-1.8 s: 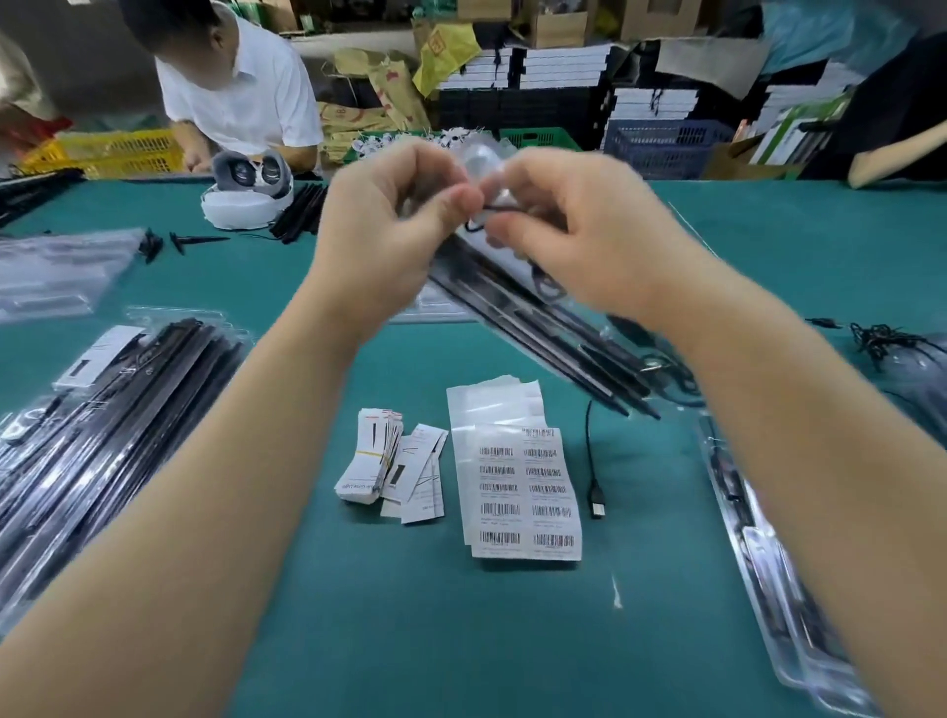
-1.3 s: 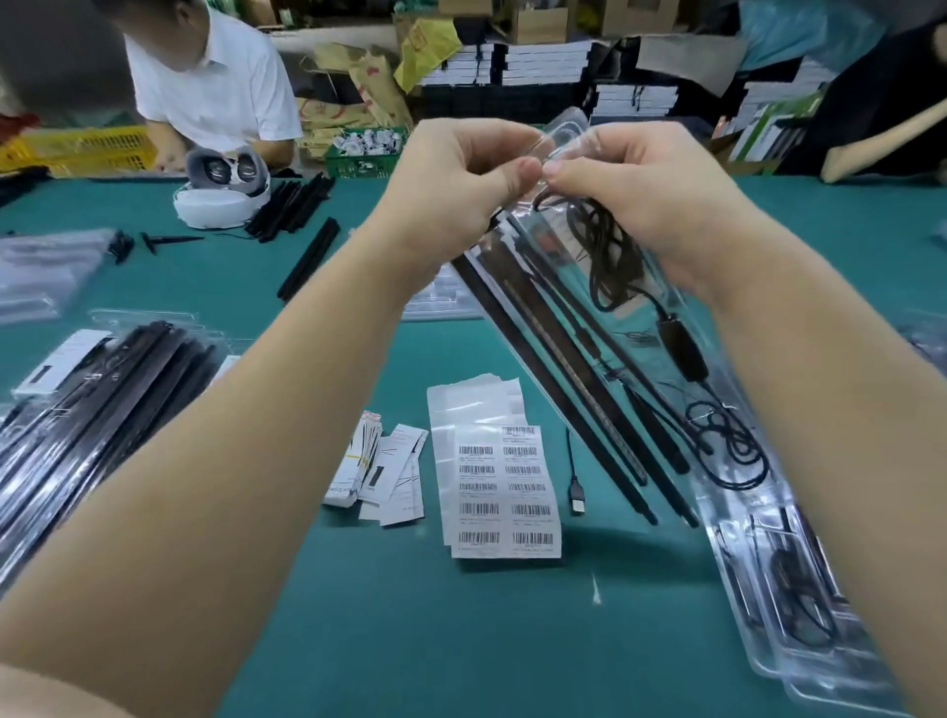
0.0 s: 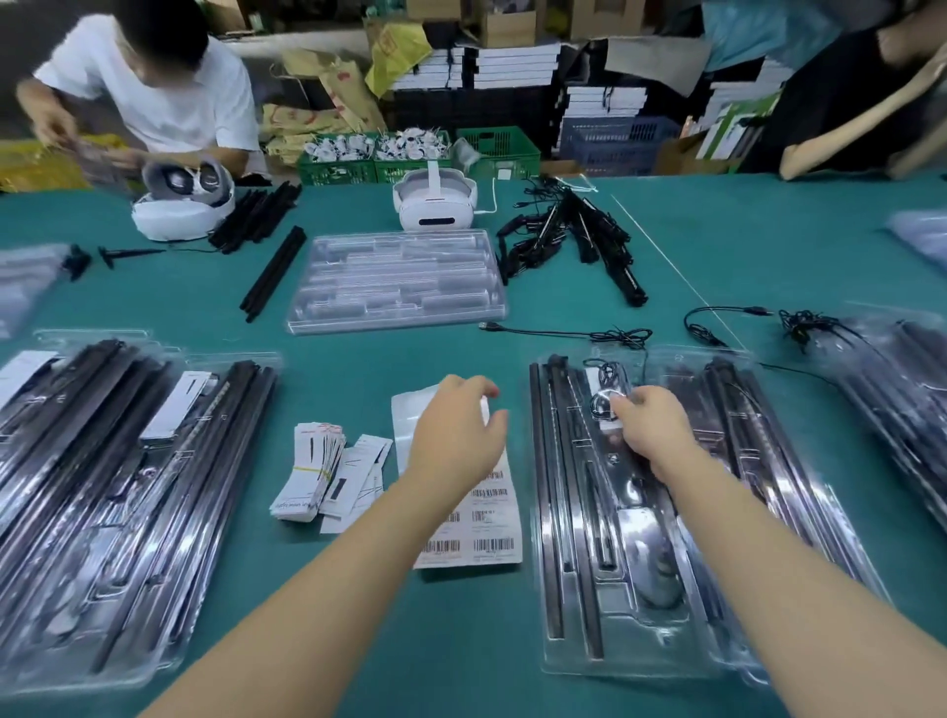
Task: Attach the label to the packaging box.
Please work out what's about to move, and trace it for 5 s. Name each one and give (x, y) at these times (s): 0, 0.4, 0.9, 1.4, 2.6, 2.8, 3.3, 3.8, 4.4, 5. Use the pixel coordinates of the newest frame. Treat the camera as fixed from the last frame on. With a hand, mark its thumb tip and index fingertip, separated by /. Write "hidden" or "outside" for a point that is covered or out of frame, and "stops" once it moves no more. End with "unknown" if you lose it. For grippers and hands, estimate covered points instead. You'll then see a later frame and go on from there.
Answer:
clear blister pack with black rods and white card: (607, 503) (596, 504) (583, 512) stops
sheet of barcode labels: (476, 515) (466, 501) (458, 480) (455, 489) (450, 498) (458, 500) (458, 502) (458, 502) (460, 500) (451, 522)
small barcode label: hidden hidden hidden hidden hidden hidden hidden hidden (440, 449) (406, 403)
left hand: (499, 404)/(493, 384) (458, 472)/(407, 441) (427, 446)/(431, 446) (447, 449)/(436, 425) (447, 445)/(455, 416) (453, 451)/(453, 431) (456, 452)/(446, 447) (455, 450)/(445, 438) (448, 453)/(443, 452) (400, 408)/(384, 373)
right hand: (610, 391)/(625, 397) (597, 398)/(611, 392) (487, 411)/(494, 380) (468, 431)/(463, 426) (464, 428)/(454, 436) (462, 428)/(450, 441) (457, 434)/(446, 448) (455, 433)/(445, 449) (463, 429)/(453, 445) (509, 439)/(520, 391)

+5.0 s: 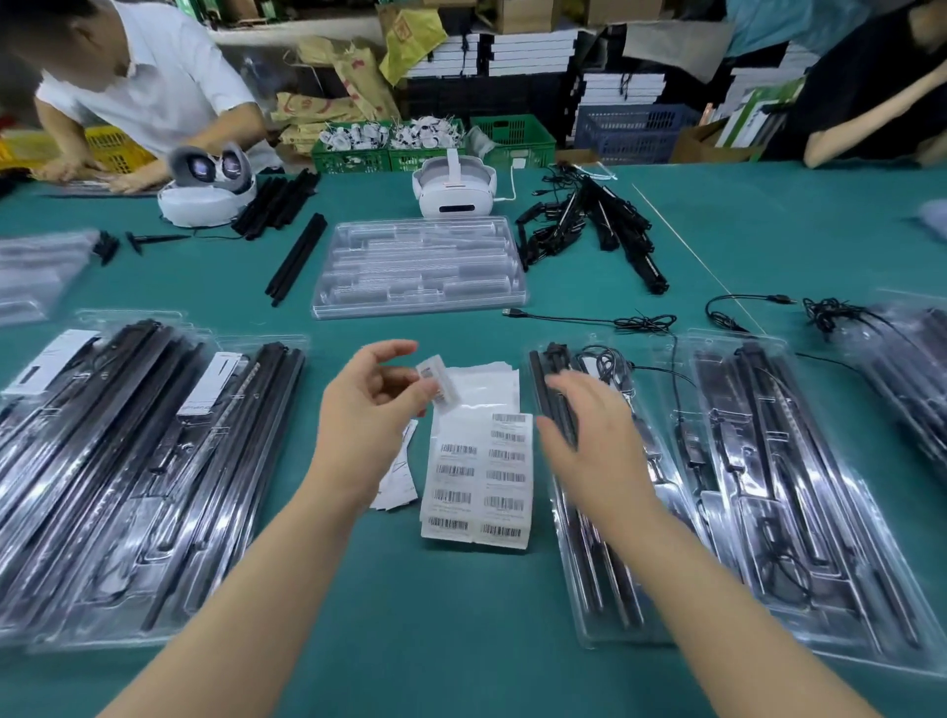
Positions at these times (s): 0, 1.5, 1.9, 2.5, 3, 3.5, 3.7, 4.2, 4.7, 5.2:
clear blister pack with black rods and white card: (607, 486) (618, 476) (618, 478) (615, 476) (616, 478) (565, 478) (544, 450) (495, 411) (189, 472) (200, 474)
small barcode label: (438, 380) (654, 523) (645, 510) (650, 520) (655, 529) hidden hidden hidden hidden hidden
left hand: (433, 385)/(418, 351) (658, 533)/(649, 511) (666, 504)/(629, 485) (682, 547)/(632, 486) (611, 465)/(578, 425) (586, 417)/(562, 431) (530, 394)/(532, 398) (439, 349)/(428, 332) (136, 427)/(157, 381) (169, 454)/(172, 442)
right hand: (536, 418)/(548, 372) (679, 619)/(650, 478) (680, 619)/(649, 478) (683, 489)/(658, 439) (627, 404)/(638, 410) (623, 372)/(566, 408) (629, 371)/(617, 385) (509, 398)/(499, 402) (555, 475)/(575, 446) (561, 473)/(573, 444)

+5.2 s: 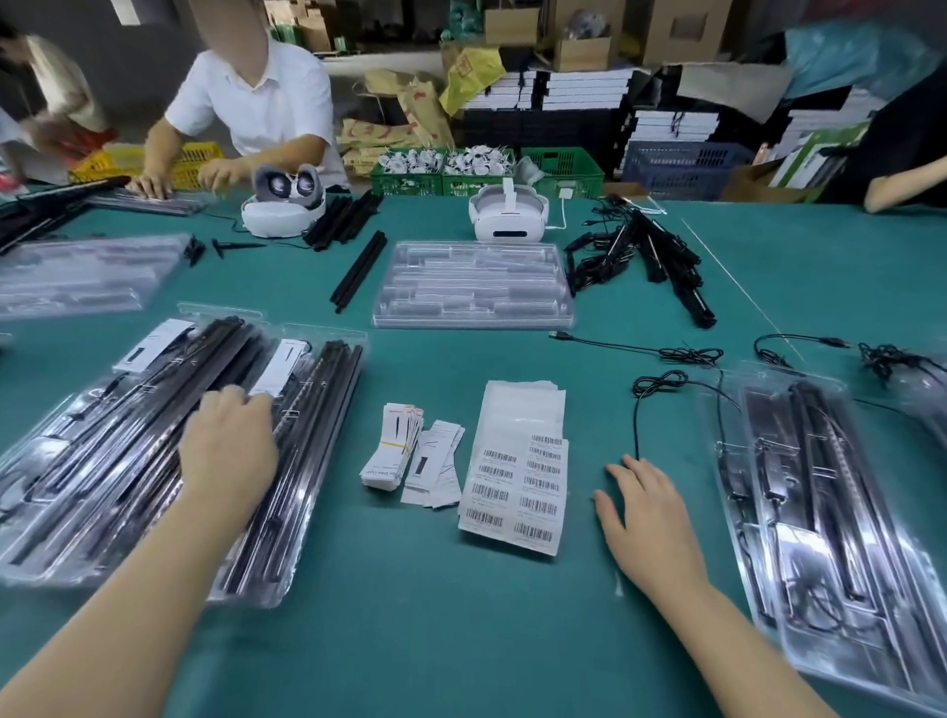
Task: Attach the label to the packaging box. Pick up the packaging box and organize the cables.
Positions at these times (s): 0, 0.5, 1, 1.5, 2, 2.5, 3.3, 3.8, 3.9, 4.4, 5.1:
clear blister pack with black rods: (839, 518) (839, 518) (833, 524) (839, 539) (832, 511) (744, 527) (677, 494) stops
black USB cable: (658, 385) (658, 385) (658, 385) (644, 397) (642, 396) (538, 397) (532, 398) (538, 416) (544, 412) (544, 424) (557, 422)
left hand: (249, 435)/(250, 425) (337, 430)/(295, 395) (612, 489)/(621, 466) (630, 431)/(623, 377) (638, 399)/(640, 401) (535, 381)/(538, 397) (500, 404)/(499, 400) (497, 401)/(512, 386) (496, 400)/(500, 391) (508, 412)/(521, 399) (522, 433)/(555, 395)
right hand: (601, 492)/(613, 465) (603, 487)/(612, 464) (731, 476)/(777, 422) (716, 532)/(714, 463) (749, 532)/(741, 464) (639, 542)/(634, 479) (532, 407)/(537, 419) (538, 414)/(527, 431) (544, 408)/(531, 421) (543, 426)/(532, 434) (550, 428)/(539, 432)

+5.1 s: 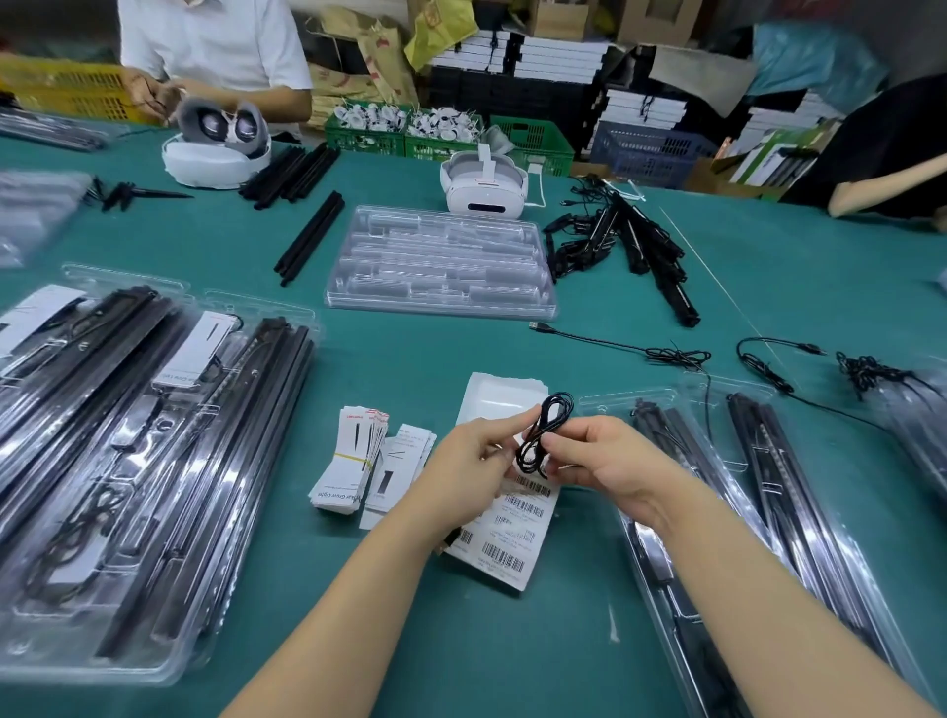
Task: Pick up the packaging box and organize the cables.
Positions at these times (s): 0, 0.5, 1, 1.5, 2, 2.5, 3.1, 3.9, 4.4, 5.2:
clear blister pack with black rods: (710, 551) (710, 551) (710, 551) (710, 551) (710, 551) (710, 551) (710, 551) (710, 551) (710, 551) (709, 582)
black USB cable: (543, 432) (546, 430) (568, 413) (576, 414) (555, 427) (556, 425) (558, 429) (593, 416) (591, 458) (589, 468)
left hand: (507, 447)/(548, 406) (512, 457)/(547, 404) (521, 486)/(540, 455) (542, 454)/(561, 450) (529, 440)/(531, 432) (526, 441)/(553, 442) (550, 452)/(556, 469) (539, 445)/(548, 427) (563, 433)/(572, 465) (588, 428)/(582, 441)
right hand: (539, 442)/(526, 447) (537, 438)/(530, 444) (560, 416)/(550, 425) (566, 415)/(556, 423) (550, 439)/(538, 441) (549, 437)/(540, 444) (550, 448)/(541, 446) (575, 427)/(574, 417) (564, 468)/(560, 441) (624, 497)/(585, 447)

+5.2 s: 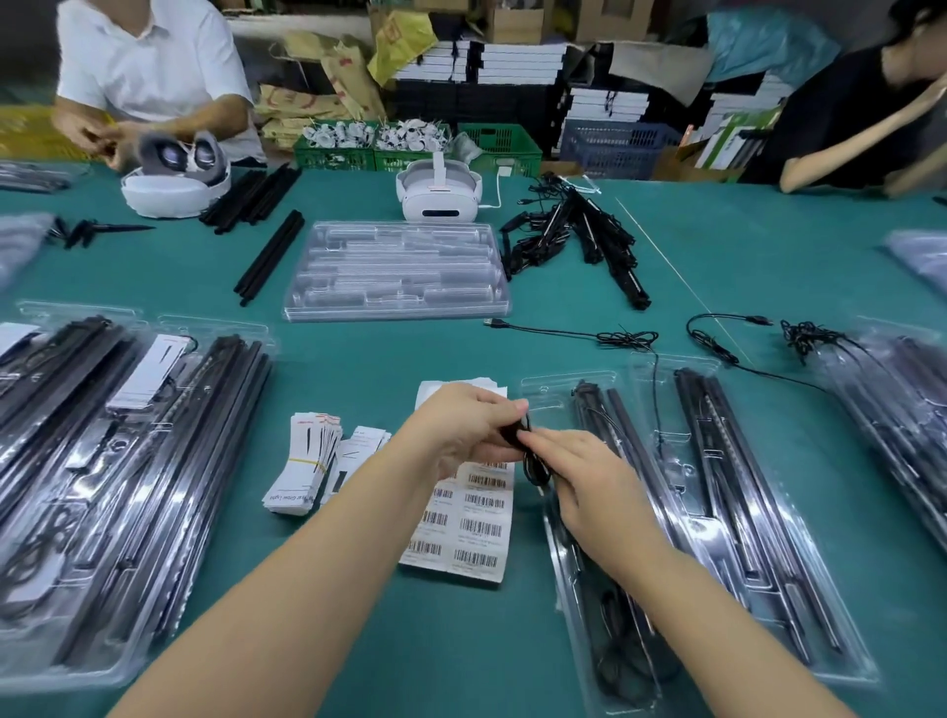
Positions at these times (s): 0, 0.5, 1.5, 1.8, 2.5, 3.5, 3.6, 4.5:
black USB cable: (528, 450) (523, 447) (534, 412) (533, 415) (533, 421) (519, 433) (520, 432) (529, 440)
left hand: (525, 412)/(523, 426) (517, 414)/(522, 415) (537, 395)/(532, 408) (532, 414)/(530, 414) (543, 416)/(536, 419) (530, 422)/(504, 431) (531, 421)/(507, 429) (539, 420)/(514, 429)
right hand: (563, 474)/(521, 430) (541, 418)/(522, 403) (533, 418)/(532, 445) (537, 418)/(522, 437) (541, 428)/(533, 429) (545, 462)/(561, 414) stops

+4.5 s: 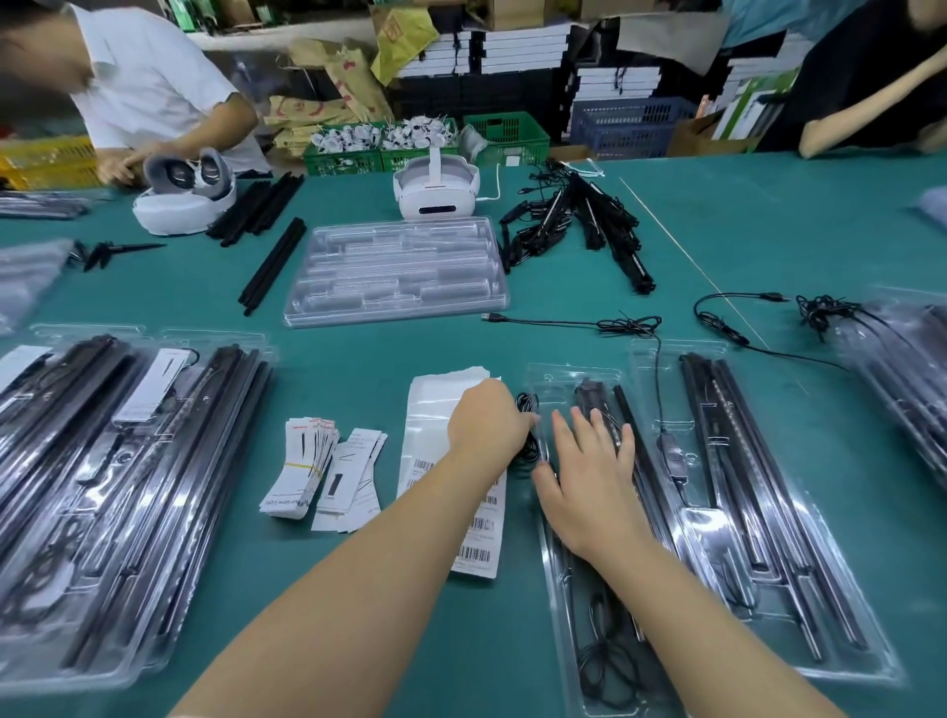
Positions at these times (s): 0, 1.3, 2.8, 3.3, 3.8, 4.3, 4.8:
black USB cable: (525, 435) (533, 429) (550, 423) stops
left hand: (535, 414)/(510, 425) (506, 432)/(541, 423) (508, 416)/(524, 415) (507, 425)/(522, 406) (504, 418)/(517, 416) (512, 425)/(522, 422) (469, 393)/(485, 403)
right hand: (543, 455)/(558, 404) (543, 453)/(559, 405) (530, 467)/(550, 415) (543, 459)/(552, 410) (544, 457)/(552, 411) (540, 460)/(550, 412) (528, 465)/(535, 418)

